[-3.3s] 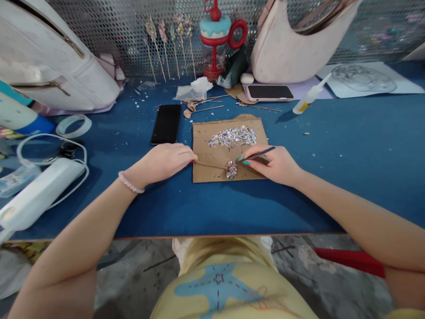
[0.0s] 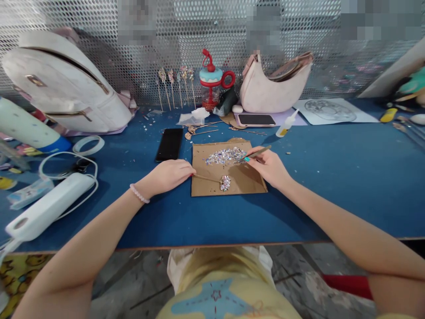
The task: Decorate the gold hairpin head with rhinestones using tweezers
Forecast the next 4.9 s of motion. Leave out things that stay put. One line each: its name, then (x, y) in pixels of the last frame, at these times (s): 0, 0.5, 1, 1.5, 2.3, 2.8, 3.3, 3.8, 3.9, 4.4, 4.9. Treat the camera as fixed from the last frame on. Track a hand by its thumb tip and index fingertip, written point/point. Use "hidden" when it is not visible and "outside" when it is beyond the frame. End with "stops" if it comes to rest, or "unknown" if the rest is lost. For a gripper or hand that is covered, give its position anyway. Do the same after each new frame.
brown cardboard sheet: (226, 169) (228, 177) stops
left hand: (192, 174)/(194, 174) (195, 183)/(195, 183) stops
right hand: (246, 159)/(246, 157) (246, 165)/(245, 164) (246, 164)/(244, 163) (247, 162)/(242, 160) (247, 160)/(242, 165) (247, 163)/(240, 166) (247, 164)/(244, 164) (247, 167)/(245, 166) (246, 168)/(244, 167) (252, 160)/(249, 160) (253, 158)/(250, 158)

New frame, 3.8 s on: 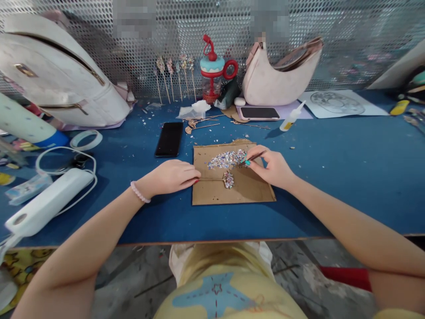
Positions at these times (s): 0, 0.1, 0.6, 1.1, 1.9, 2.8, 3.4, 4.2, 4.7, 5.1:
metal tweezers: (252, 157) (252, 158) (257, 151) (256, 150) (228, 159) (221, 160) (220, 160) (221, 161) (222, 167) (222, 169)
right hand: (250, 162)/(247, 161) (249, 163)/(247, 162) (255, 155)/(252, 155) (256, 153)/(252, 152) (229, 160)/(226, 161) (223, 161)/(220, 162) (223, 162)/(220, 162) (223, 161)/(220, 162) (222, 168)/(219, 170) (221, 170)/(218, 172)

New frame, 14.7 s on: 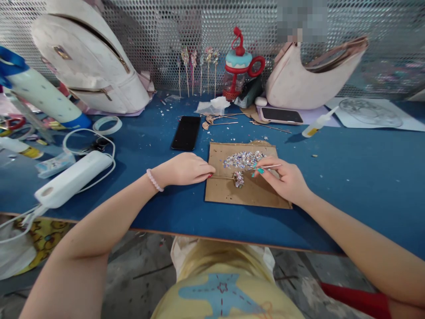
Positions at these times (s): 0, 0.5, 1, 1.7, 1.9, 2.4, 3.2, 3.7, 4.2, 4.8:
gold hairpin with rhinestone head: (234, 178) (234, 178) (233, 180) (234, 185) (234, 184) (237, 184) (241, 188) stops
left hand: (211, 175)/(212, 174) (212, 177)/(212, 177) (212, 181)/(215, 179) (212, 181)/(214, 178) (212, 178)/(214, 176) (211, 175)/(215, 172) (213, 169)/(218, 165) (214, 170)/(218, 168) (210, 165)/(216, 154) (210, 164)/(214, 155)
right hand: (261, 169)/(255, 170) (261, 169)/(256, 169) (261, 169)/(255, 168) (258, 169)/(251, 167) (257, 171)/(252, 170) (259, 167)/(256, 165) (262, 159)/(261, 160) (258, 165)/(256, 167) (263, 161)/(260, 161) (260, 165)/(257, 165)

